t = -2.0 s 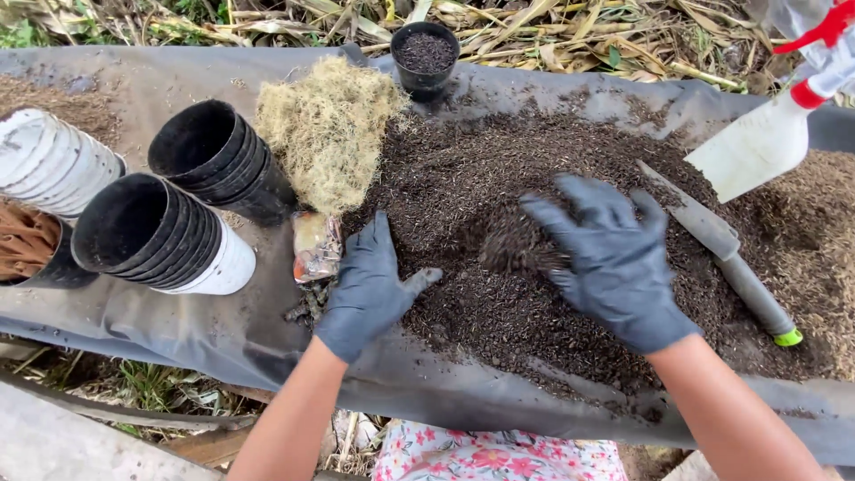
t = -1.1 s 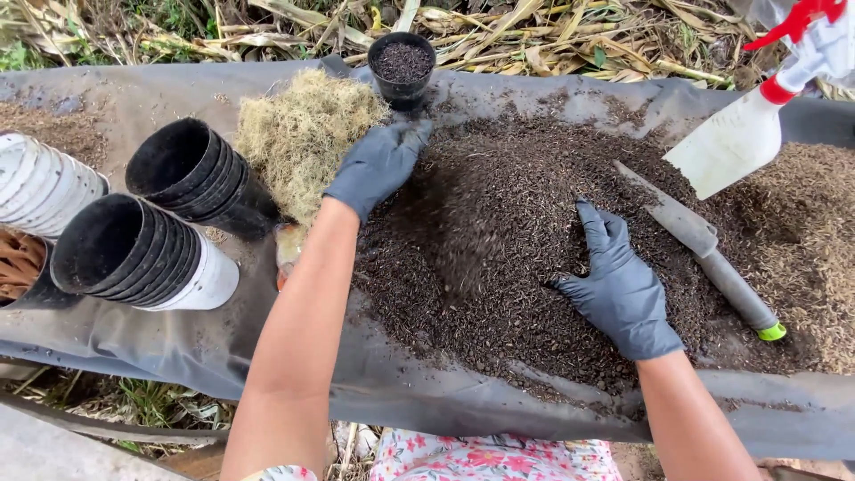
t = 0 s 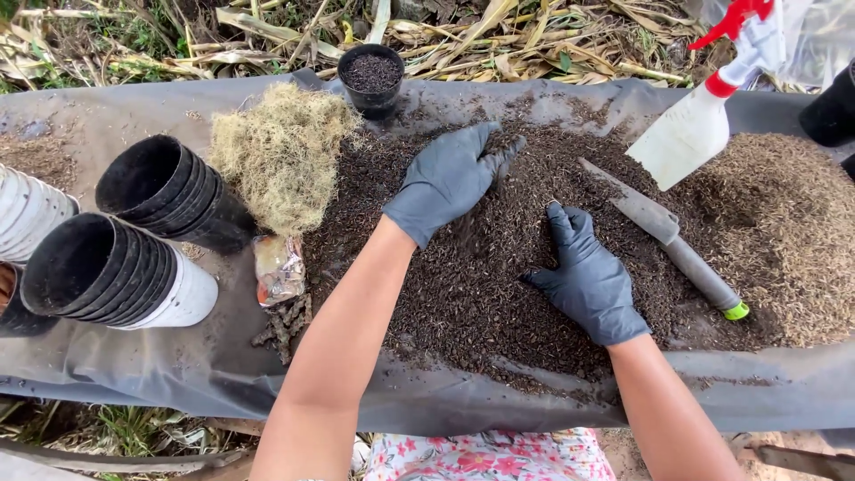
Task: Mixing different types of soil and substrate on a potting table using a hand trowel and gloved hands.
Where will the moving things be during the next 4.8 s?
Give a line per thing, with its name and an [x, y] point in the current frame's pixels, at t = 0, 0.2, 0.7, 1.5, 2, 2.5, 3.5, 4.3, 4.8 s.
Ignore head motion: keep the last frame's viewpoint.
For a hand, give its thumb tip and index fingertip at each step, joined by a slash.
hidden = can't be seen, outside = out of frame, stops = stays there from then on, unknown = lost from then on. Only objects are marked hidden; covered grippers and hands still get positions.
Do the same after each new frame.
dark soil mix pile: [494, 247] [500, 248] [482, 247] [486, 247] [476, 244] [483, 248] [501, 237] [499, 237] [493, 247]
left hand: [502, 167]/[505, 138] [478, 161]/[469, 155] [410, 176]/[423, 151] [402, 159]/[432, 158] [411, 162]/[415, 153] [409, 162]/[413, 153] [376, 154]/[390, 149] [381, 156]/[393, 150] [371, 148]/[379, 144]
right hand: [525, 283]/[548, 202] [533, 268]/[547, 199] [454, 241]/[446, 203] [498, 186]/[476, 167] [478, 261]/[474, 238] [509, 198]/[502, 184] [420, 264]/[405, 243] [423, 292]/[405, 256] [439, 296]/[421, 278]

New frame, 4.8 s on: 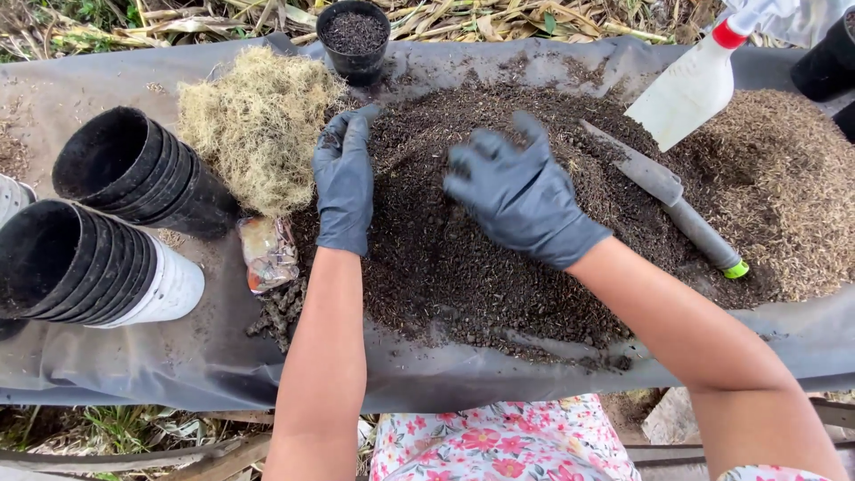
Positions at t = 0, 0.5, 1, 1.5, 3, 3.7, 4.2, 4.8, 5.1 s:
dark soil mix pile: [501, 216] [504, 198] [493, 212] [506, 210] [510, 217] [510, 218] [509, 216] [514, 214] [506, 211]
left hand: [366, 114]/[374, 109] [344, 105]/[339, 110] [354, 112]/[360, 108] [364, 117]/[376, 106] [476, 154]/[495, 98] [489, 118]/[482, 73] [517, 167]/[501, 77] [483, 171]/[494, 138] [493, 137]/[482, 101]
right hand: [447, 271]/[426, 253] [377, 290]/[359, 266] [504, 179]/[459, 148] [531, 63]/[527, 87] [537, 155]/[538, 119] [514, 178]/[499, 134] [507, 147]/[497, 100] [534, 174]/[539, 113] [532, 239]/[513, 171]

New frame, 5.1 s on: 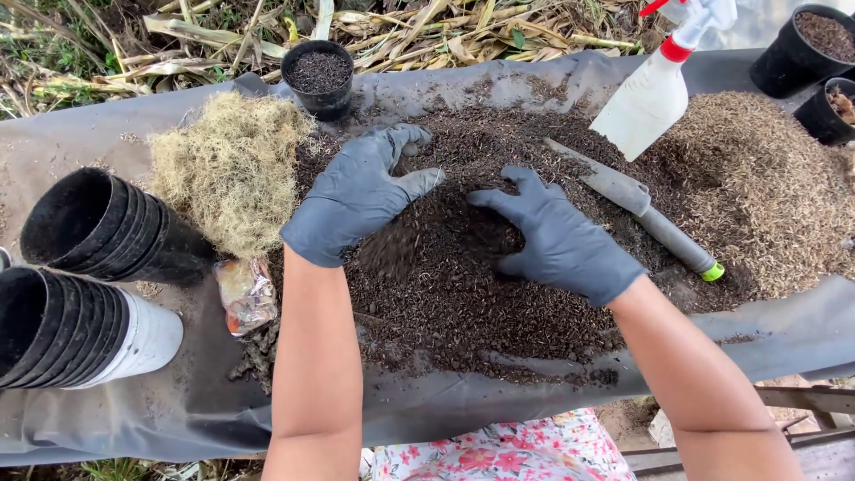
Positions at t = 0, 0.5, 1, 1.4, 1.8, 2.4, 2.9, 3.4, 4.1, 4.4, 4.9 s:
left hand: [443, 173]/[433, 138] [432, 168]/[418, 127] [433, 168]/[421, 132] [400, 173]/[410, 121] [393, 171]/[403, 119] [367, 155]/[369, 114] [338, 145]/[322, 111] [360, 150]/[357, 104] [403, 169]/[378, 122] [448, 242]/[432, 132] [426, 207]/[429, 170]
right hand: [498, 265]/[473, 200] [480, 175]/[459, 154] [474, 184]/[465, 171] [496, 325]/[480, 241] [479, 249]/[466, 224] [443, 176]/[419, 155] [397, 157]/[357, 134] [420, 156]/[407, 142] [454, 250]/[435, 216] [481, 176]/[464, 140] [495, 197]/[492, 134]

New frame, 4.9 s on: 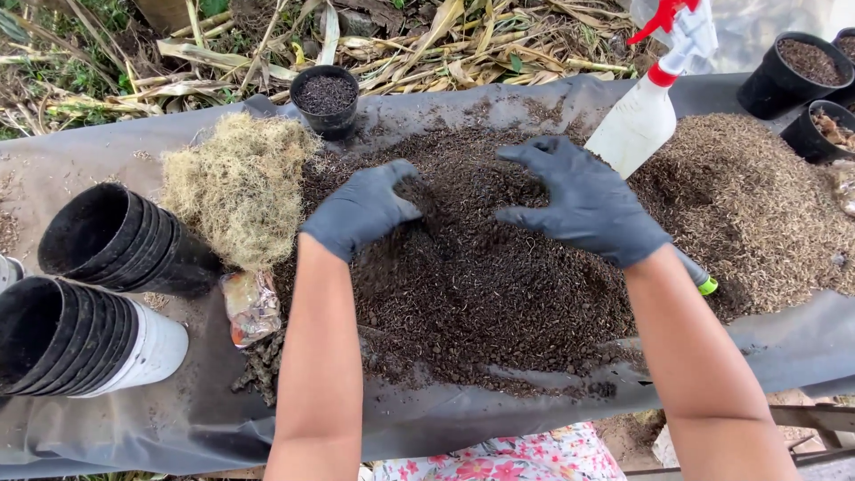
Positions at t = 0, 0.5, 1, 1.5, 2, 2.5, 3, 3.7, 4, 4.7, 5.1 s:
left hand: [427, 221]/[430, 185] [418, 198]/[408, 148] [408, 198]/[394, 144] [393, 201]/[385, 153] [391, 193]/[401, 144] [389, 196]/[389, 148] [396, 199]/[396, 151] [394, 198]/[401, 144] [398, 196]/[403, 147] [396, 196]/[403, 156] [395, 201]/[397, 149]
right hand: [494, 211]/[490, 151] [491, 220]/[468, 181] [476, 173]/[472, 161] [532, 251]/[514, 234] [488, 263]/[434, 275] [462, 161]/[456, 161] [465, 203]/[454, 191] [492, 137]/[488, 140] [449, 245]/[423, 216] [485, 206]/[457, 189] [481, 216]/[466, 182]

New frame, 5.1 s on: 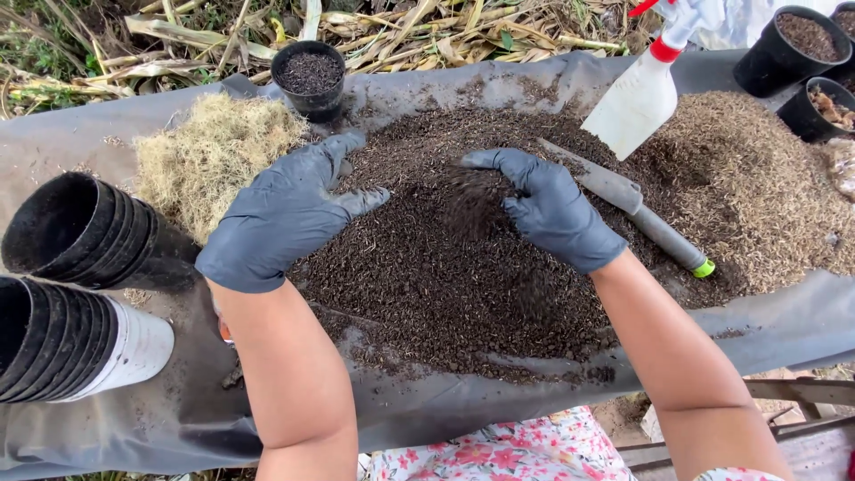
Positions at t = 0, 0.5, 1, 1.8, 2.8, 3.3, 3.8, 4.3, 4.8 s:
dark soil mix pile: [461, 240] [472, 227] [452, 236] [461, 230] [470, 232] [458, 236] [460, 235] [459, 242] [469, 241]
left hand: [386, 191]/[387, 134] [376, 186]/[386, 123] [374, 188]/[378, 135] [359, 188]/[358, 143] [372, 189]/[374, 130] [377, 189]/[379, 129] [379, 186]/[383, 129] [403, 194]/[387, 146] [445, 216]/[441, 175]
right hand: [477, 205]/[461, 169] [443, 334]/[401, 341] [452, 247]/[446, 207] [503, 291]/[490, 295] [491, 142]/[487, 134] [434, 178]/[423, 162] [508, 150]/[494, 147] [465, 195]/[451, 173] [515, 198]/[491, 142]

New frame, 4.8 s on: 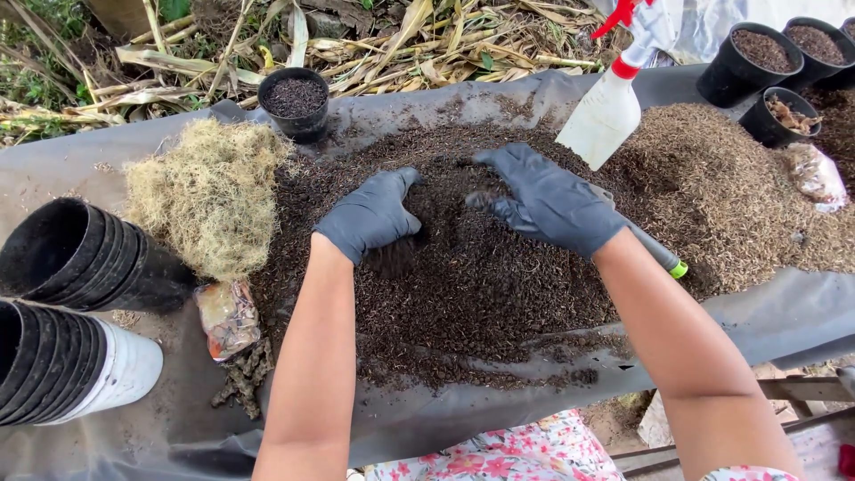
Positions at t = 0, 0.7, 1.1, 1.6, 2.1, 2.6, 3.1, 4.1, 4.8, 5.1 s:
left hand: [427, 231]/[422, 193] [383, 251]/[302, 196] [413, 264]/[381, 206] [387, 181]/[383, 159] [371, 208]/[370, 194] [374, 198]/[364, 184] [381, 204]/[369, 184] [372, 194]/[365, 176] [374, 203]/[363, 183] [372, 199]/[371, 189]
right hand: [489, 211]/[465, 160] [506, 258]/[502, 213] [506, 275]/[508, 217] [509, 275]/[509, 217] [503, 280]/[512, 204] [492, 260]/[510, 243] [418, 333]/[463, 340] [405, 340]/[420, 327] [398, 307]/[418, 293] [519, 185]/[523, 189]

